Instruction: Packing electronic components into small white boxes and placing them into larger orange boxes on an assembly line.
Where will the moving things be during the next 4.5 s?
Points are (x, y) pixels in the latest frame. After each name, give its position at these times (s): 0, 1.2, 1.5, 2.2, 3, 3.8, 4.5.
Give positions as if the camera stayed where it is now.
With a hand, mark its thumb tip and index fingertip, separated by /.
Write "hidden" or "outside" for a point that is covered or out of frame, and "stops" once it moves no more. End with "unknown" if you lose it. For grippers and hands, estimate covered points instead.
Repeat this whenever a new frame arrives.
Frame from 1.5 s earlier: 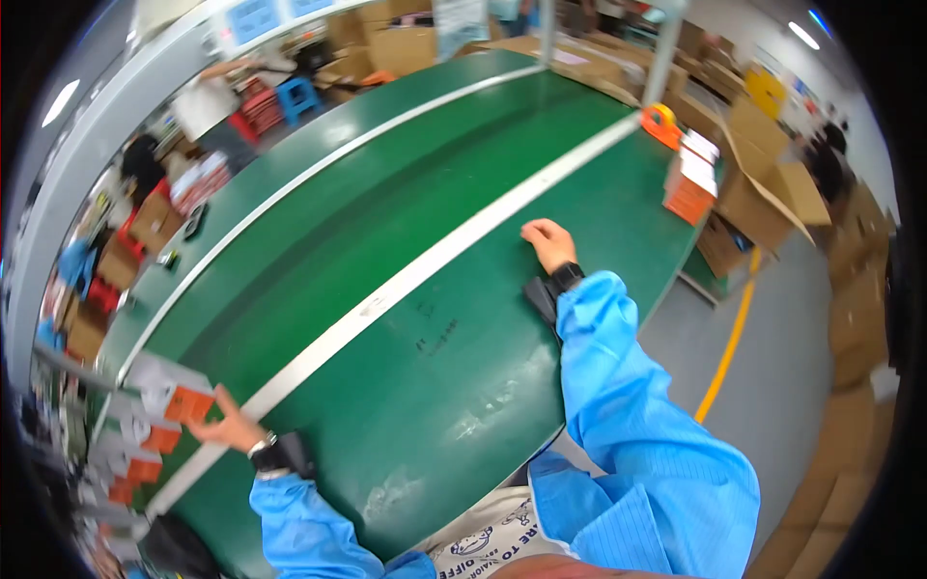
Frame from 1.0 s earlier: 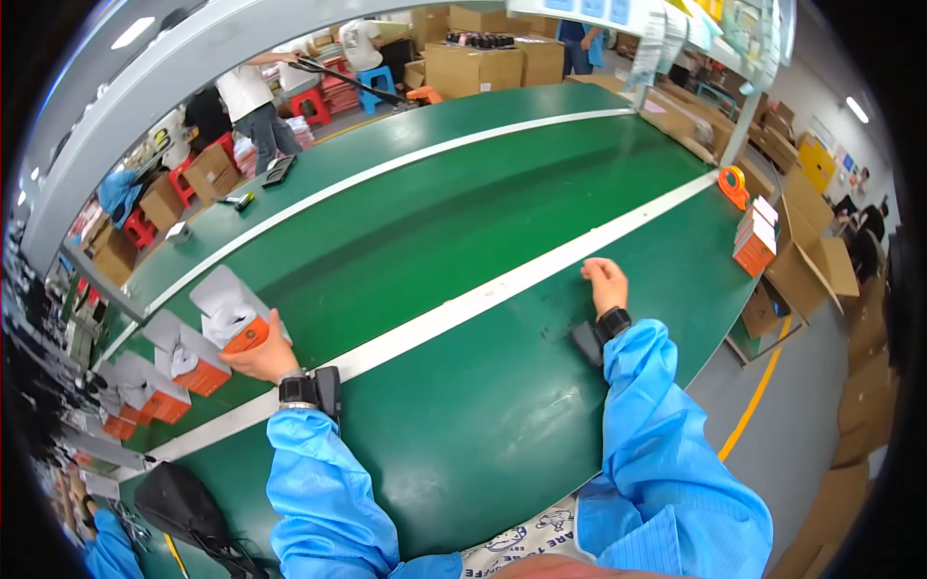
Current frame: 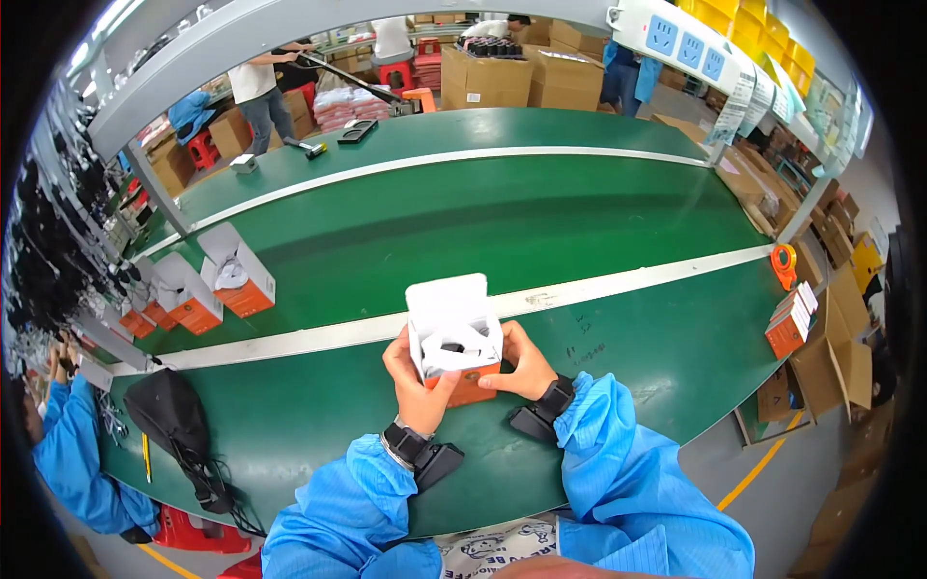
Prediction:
orange and white fan box: (456, 345) (444, 378) (435, 381) (420, 384) (574, 316) (560, 327) (560, 327)
orange and white fan box: (237, 272) (237, 272) (237, 272) (237, 272) (245, 275) (414, 367) (403, 369)
left hand: (456, 367)/(407, 335) (456, 395)/(437, 374) (457, 396)/(441, 379) (434, 386)/(430, 383) (287, 278)/(236, 282) (448, 403)/(404, 346) (430, 379)/(419, 349)
right hand: (476, 379)/(493, 342) (469, 394)/(482, 367) (463, 398)/(463, 371) (468, 407)/(457, 388) (561, 327)/(568, 308) (463, 392)/(487, 362) (450, 387)/(469, 351)

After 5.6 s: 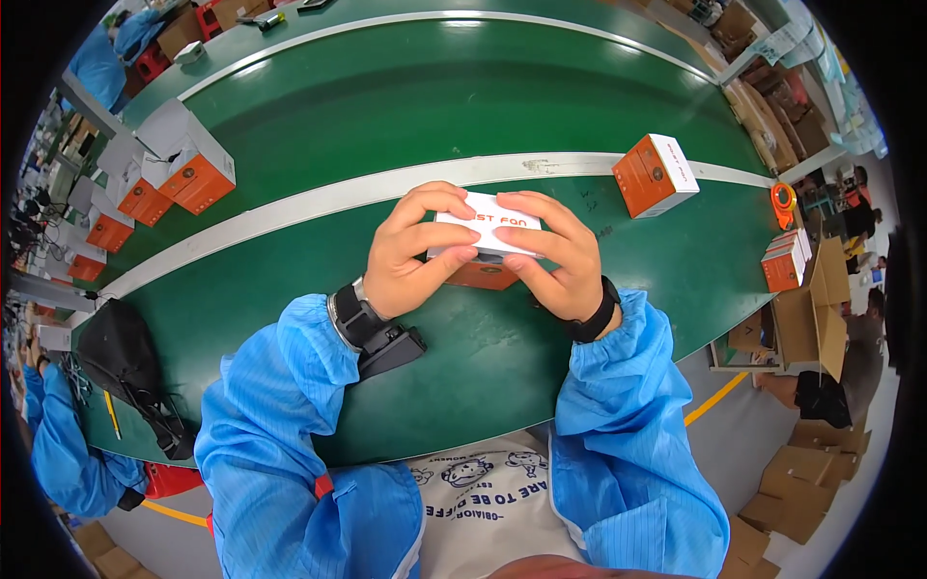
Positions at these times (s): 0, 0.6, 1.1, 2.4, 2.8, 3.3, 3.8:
orange and white fan box: (485, 240) (476, 250) (614, 173) (641, 172) stops
orange and white fan box: (188, 159) (188, 159) (188, 159) (342, 187) (401, 255) (394, 263) (392, 261)
left hand: (475, 261)/(473, 237) (452, 263)/(455, 251) (417, 228)/(417, 193) (331, 218)/(292, 162) (386, 286)/(382, 253) (364, 301)/(338, 271) (326, 282)/(317, 254)
right hand: (508, 267)/(502, 234) (492, 285)/(482, 255) (610, 188)/(624, 166) (452, 244)/(453, 195) (421, 294)/(423, 259) (407, 304)/(417, 269) (407, 299)/(400, 278)

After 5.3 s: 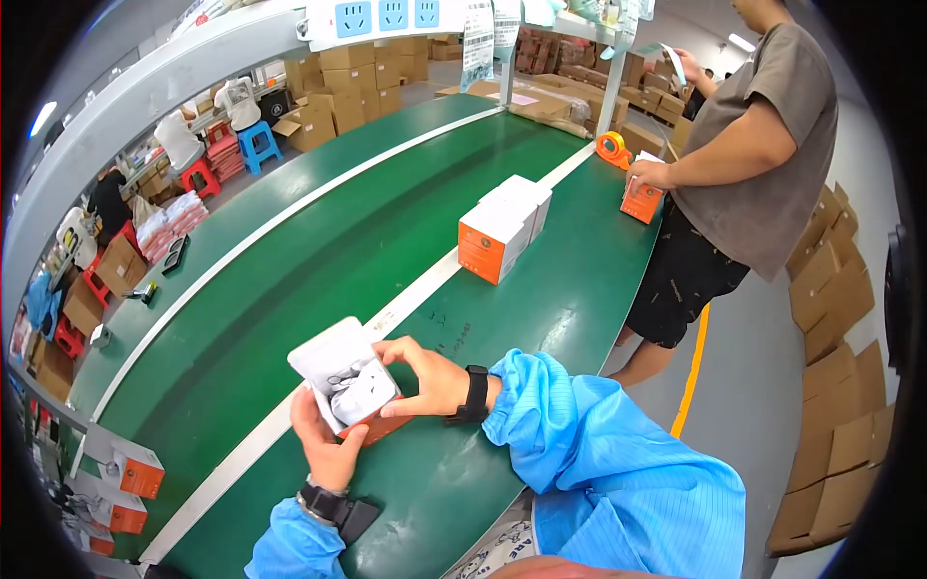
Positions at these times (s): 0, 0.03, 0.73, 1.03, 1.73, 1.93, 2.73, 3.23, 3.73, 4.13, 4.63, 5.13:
orange and white fan box: (352, 384) (351, 385) (359, 397) (351, 401) (328, 425) (323, 436) (329, 458) (412, 315) (419, 321) (376, 361) stops
orange and white fan box: (127, 463) (127, 463) (127, 463) (127, 463) (127, 463) (127, 463) (127, 463) (127, 463) (135, 450) (284, 439) (325, 462) (330, 457)
left hand: (355, 423)/(306, 386) (356, 423)/(309, 386) (374, 421)/(353, 413) (372, 421)/(365, 414) (379, 431)/(360, 413) (368, 418)/(333, 384) (284, 417)/(328, 388) (176, 425)/(147, 449) (153, 449)/(136, 448) (321, 465)/(260, 416) (349, 478)/(336, 447) (339, 473)/(279, 435)
right hand: (388, 405)/(374, 364) (388, 406)/(373, 364) (401, 405)/(401, 379) (403, 402)/(392, 393) (408, 425)/(388, 403) (412, 424)/(377, 357) (399, 483)/(347, 380) (446, 307)/(446, 267) (449, 295)/(453, 263) (369, 443)/(355, 416) (372, 460)/(336, 425) (362, 454)/(347, 375)

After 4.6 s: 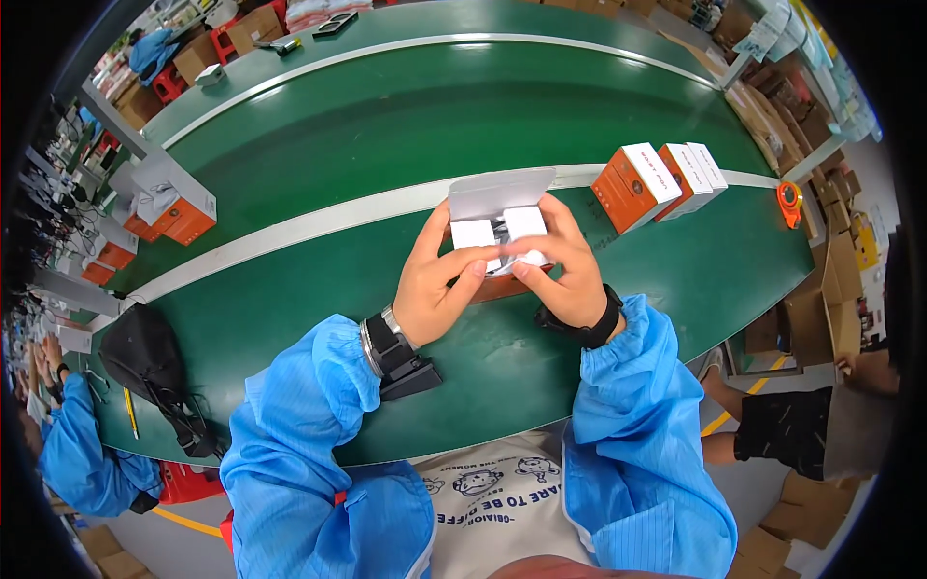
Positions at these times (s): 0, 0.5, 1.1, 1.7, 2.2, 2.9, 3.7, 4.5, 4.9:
orange and white fan box: (500, 239) (500, 239) (496, 254) (483, 266) (470, 272) (587, 192) (652, 190) (639, 189) (639, 189)
orange and white fan box: (177, 201) (177, 201) (177, 201) (177, 201) (177, 201) (177, 201) (179, 189) (374, 256) (382, 260)
left hand: (485, 273)/(496, 238) (480, 263)/(447, 195) (473, 265)/(462, 227) (468, 296)/(466, 274) (443, 289)/(451, 263) (415, 257)/(403, 207) (177, 196)/(163, 199) (367, 270)/(355, 221) (375, 279)/(362, 251)
right hand: (518, 270)/(516, 217) (513, 259)/(539, 185) (520, 259)/(511, 201) (508, 292)/(497, 258) (495, 310)/(475, 291) (527, 236)/(544, 187) (606, 186)/(615, 178) (403, 277)/(412, 225) (408, 285)/(425, 244)

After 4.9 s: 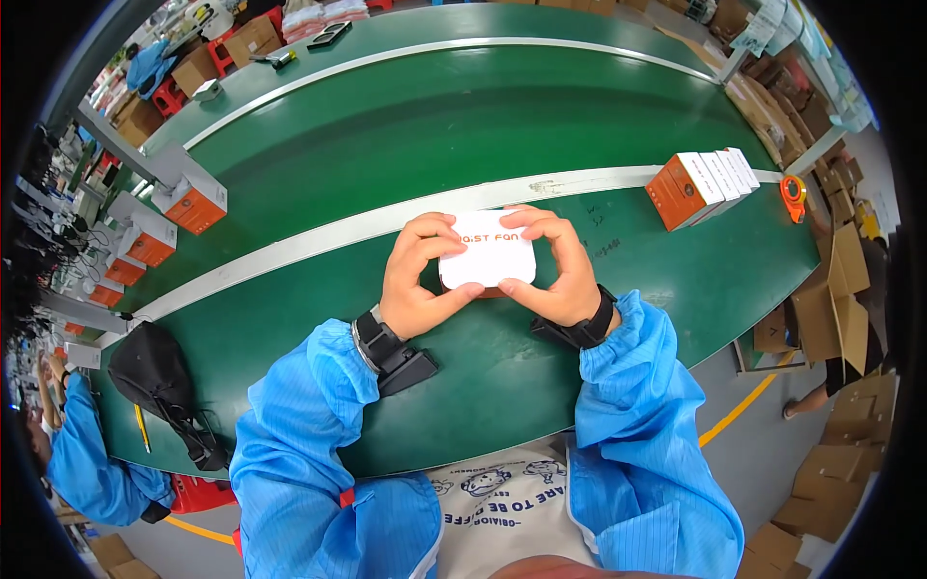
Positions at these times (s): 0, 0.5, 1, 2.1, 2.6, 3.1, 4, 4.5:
orange and white fan box: (487, 253) (491, 261) (647, 200) (663, 203) stops
orange and white fan box: (188, 193) (188, 193) (191, 186) (332, 166) (519, 222) (526, 243) (522, 224) (527, 220)
left hand: (470, 273)/(463, 245) (459, 274)/(465, 254) (229, 192)/(197, 217) (367, 205)/(290, 168) (501, 273)/(490, 214) (494, 258)/(484, 213) (492, 252)/(447, 184) (508, 252)/(488, 188)
right hand: (507, 278)/(527, 238) (515, 292)/(502, 271) (667, 198)/(673, 184) (564, 235)/(563, 223) (539, 264)/(548, 213) (546, 268)/(559, 224) (553, 237)/(572, 188) (558, 235)/(578, 176)

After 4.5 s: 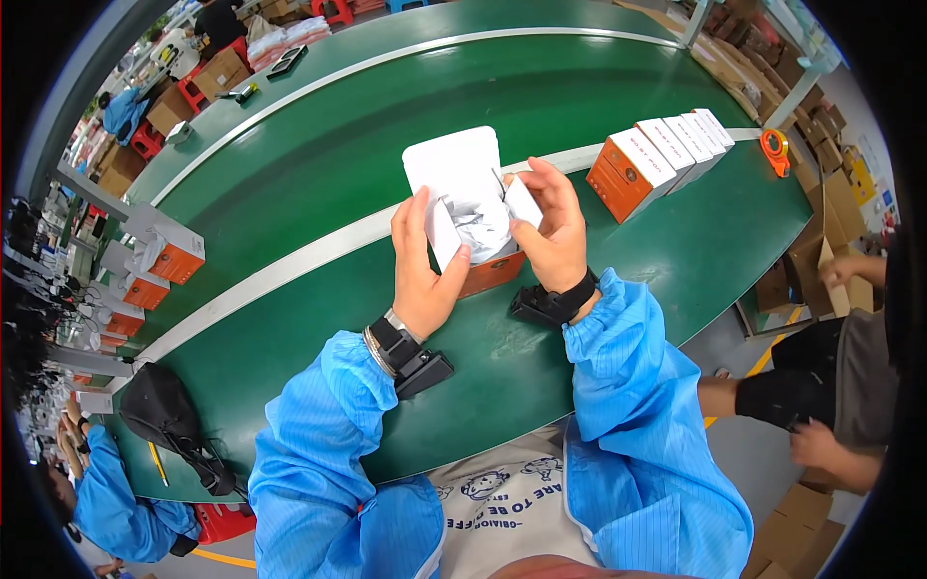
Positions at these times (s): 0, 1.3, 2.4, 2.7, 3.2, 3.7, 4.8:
orange and white fan box: (471, 217) (480, 248) (605, 177) stops
orange and white fan box: (168, 248) (168, 248) (177, 234) (177, 236) (368, 251) (368, 259) (487, 298)
left hand: (462, 250)/(432, 191) (479, 280)/(463, 248) (216, 231)/(177, 268) (220, 226)/(179, 254) (425, 280)/(373, 235) (420, 247)/(433, 218) (387, 264)/(394, 248)
right hand: (510, 227)/(524, 164) (508, 267)/(492, 228) (632, 176)/(654, 162) (535, 202)/(539, 183) (450, 266)/(473, 226) (455, 255)/(468, 212) (416, 282)/(410, 262)

